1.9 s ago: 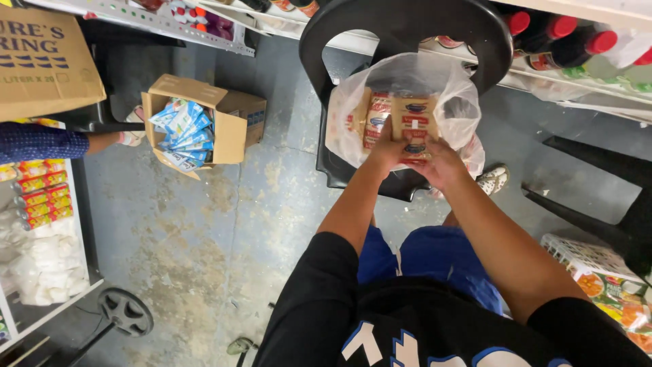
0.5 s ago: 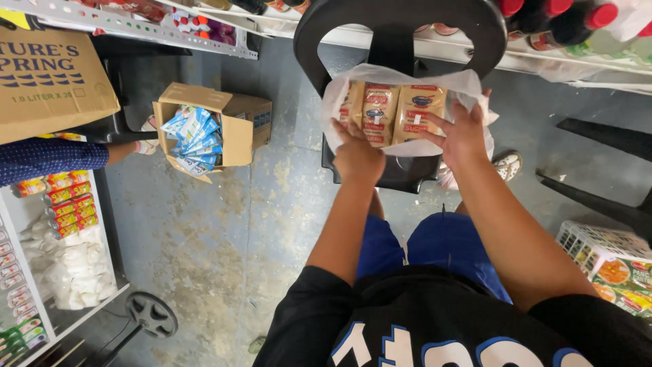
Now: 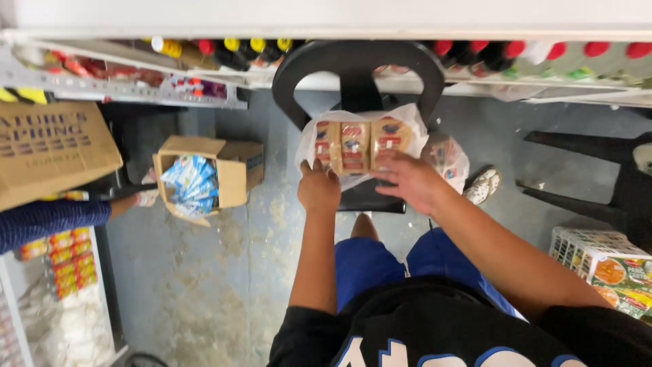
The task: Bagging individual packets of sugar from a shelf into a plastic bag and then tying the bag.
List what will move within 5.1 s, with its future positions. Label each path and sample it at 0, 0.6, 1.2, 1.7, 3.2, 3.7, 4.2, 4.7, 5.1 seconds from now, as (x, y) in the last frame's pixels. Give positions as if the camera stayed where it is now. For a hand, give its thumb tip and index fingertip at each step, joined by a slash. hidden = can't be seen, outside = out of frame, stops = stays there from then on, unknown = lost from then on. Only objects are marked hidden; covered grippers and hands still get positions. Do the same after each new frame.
brown sugar packet: hidden outside outside outside (551, 215) (545, 223) (453, 191) (379, 153) (371, 140)
left hand: (333, 172)/(319, 160) outside outside outside (522, 309)/(548, 250) (475, 260)/(491, 221) (458, 239)/(449, 208) (367, 183)/(345, 158) (361, 158)/(349, 145)
right hand: (393, 155)/(385, 149) outside outside outside (542, 239)/(532, 178) (616, 239)/(561, 167) (477, 181)/(439, 172) (381, 148)/(368, 143) (370, 139)/(366, 131)

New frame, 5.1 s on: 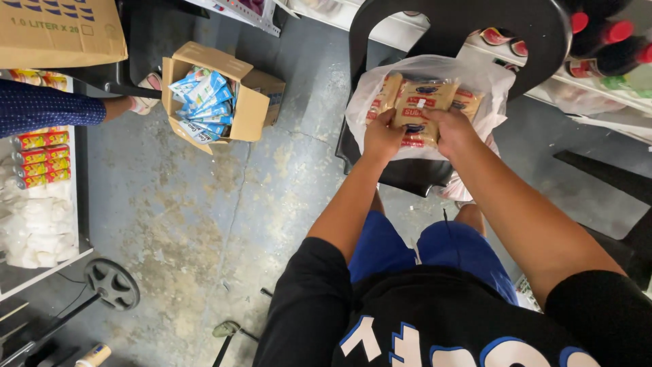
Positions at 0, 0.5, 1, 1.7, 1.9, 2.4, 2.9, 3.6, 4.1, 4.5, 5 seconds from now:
brown sugar packet: (423, 110) (412, 109) (400, 116) (411, 107) stops
brown sugar packet: outside outside outside outside outside outside outside outside (610, 247) (598, 246) (595, 222)
left hand: (404, 128)/(395, 109) (395, 127)/(387, 110) (385, 134)/(380, 118) outside outside outside outside (635, 228)/(640, 193) (557, 211)/(566, 200) (526, 203)/(548, 157) (538, 204)/(553, 175)
right hand: (424, 109)/(421, 98) (411, 127)/(429, 98) (406, 151)/(411, 131) outside unknown

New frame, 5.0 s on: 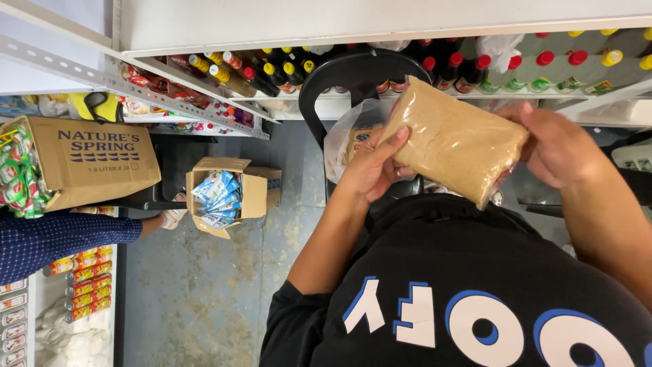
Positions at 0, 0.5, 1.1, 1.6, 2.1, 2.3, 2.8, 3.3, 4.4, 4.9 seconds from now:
brown sugar packet: (453, 141) (463, 146) (452, 146) (465, 163) (469, 165) (474, 169) (577, 191) outside outside outside
left hand: (402, 133)/(415, 122) (401, 131)/(432, 137) (436, 183)/(438, 148) (447, 201)/(453, 172) (451, 198)/(458, 172) (455, 201)/(463, 172) (520, 221)/(536, 197) (614, 250)/(635, 234) (592, 246)/(610, 226) outside
right hand: (524, 109)/(492, 119) (476, 168)/(454, 132) (461, 163)/(452, 134) (524, 137)/(519, 130) (513, 158)/(512, 123) (509, 163)/(505, 144) (627, 187)/(632, 180) outside outside outside

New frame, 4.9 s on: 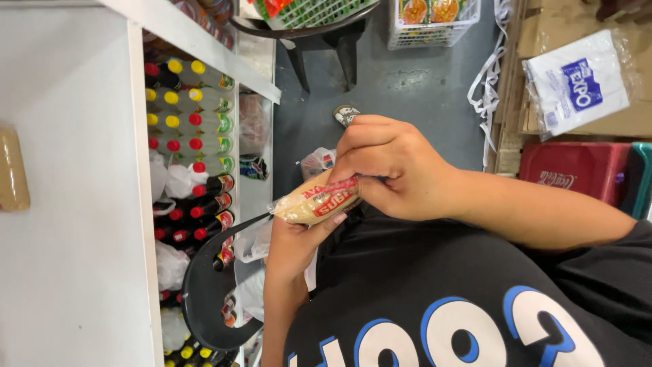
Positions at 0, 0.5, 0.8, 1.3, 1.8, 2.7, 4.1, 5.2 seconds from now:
translucent white plastic bag: (257, 260) (257, 260) (257, 260) (257, 260) (257, 260) (257, 260) (276, 267) (242, 319)
brown sugar packet: (318, 198) (287, 187) (178, 318) outside outside (234, 305) (256, 312) (256, 312)
left hand: (346, 218)/(334, 175) (337, 207)/(324, 176) (307, 248)/(296, 223) (292, 290)/(279, 279) (300, 296)/(265, 307) (275, 259)/(270, 256) (292, 296)/(287, 300) (57, 194)/(50, 207)
right hand: (362, 180)/(339, 181) (343, 169)/(320, 166) (289, 220)/(271, 225) (277, 313)/(247, 283) (274, 282)/(257, 265) (256, 254)/(249, 250) (259, 229)/(262, 230) (52, 122)/(49, 100)

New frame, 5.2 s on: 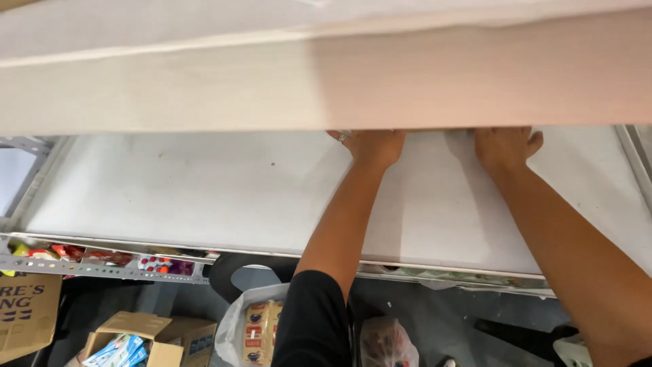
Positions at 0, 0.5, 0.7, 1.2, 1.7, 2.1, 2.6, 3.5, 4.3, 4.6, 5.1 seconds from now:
brown sugar packet: hidden (424, 123) (432, 125) (360, 326) outside outside outside (334, 359) (313, 294) (289, 312) (267, 306)
left hand: (404, 116)/(378, 98) (403, 129)/(380, 123) (410, 156)/(382, 135) (307, 336)/(327, 325) outside outside outside outside (294, 295)/(298, 292) (266, 292)/(267, 283) (241, 305)/(244, 289)
right hand: (480, 114)/(496, 105) (460, 120)/(457, 121) (474, 136)/(476, 108) (413, 324)/(403, 287) (365, 364)/(360, 322) outside/(308, 356) outside/(315, 341) (351, 345)/(350, 322) (306, 294)/(313, 277) (295, 300)/(300, 290) (287, 292)/(287, 288)

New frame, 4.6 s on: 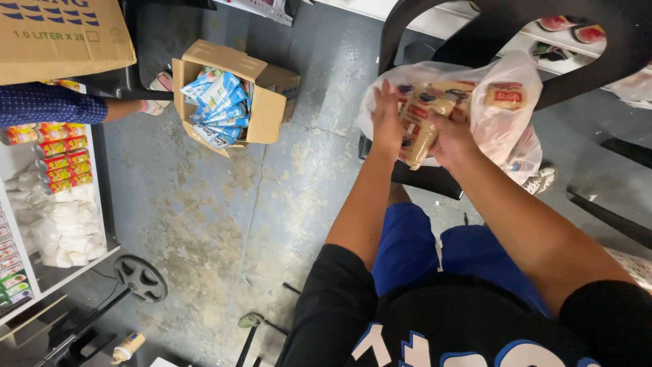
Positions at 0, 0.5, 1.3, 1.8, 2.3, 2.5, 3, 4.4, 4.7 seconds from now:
translucent white plastic bag: (458, 110) (458, 110) (458, 110) (451, 99) (447, 120) (450, 128) (446, 139) (432, 121) (431, 120)
brown sugar packet: (423, 124) (397, 110) (391, 101) (396, 105) (396, 105) (396, 105) hidden hidden hidden
left hand: (394, 91)/(386, 80) (371, 102)/(365, 81) (416, 127)/(409, 108) (367, 117)/(364, 106) (385, 134)/(388, 118) (382, 142)/(362, 133) (411, 178)/(415, 163) (421, 144)/(405, 148) (419, 138)/(416, 145)
right hand: (429, 110)/(432, 99) (409, 97)/(408, 91) (423, 149)/(416, 126) (500, 117)/(505, 106) (483, 185)/(480, 179) (481, 193)/(480, 187) (457, 201)/(447, 192) (433, 135)/(431, 139) (433, 139)/(427, 137)

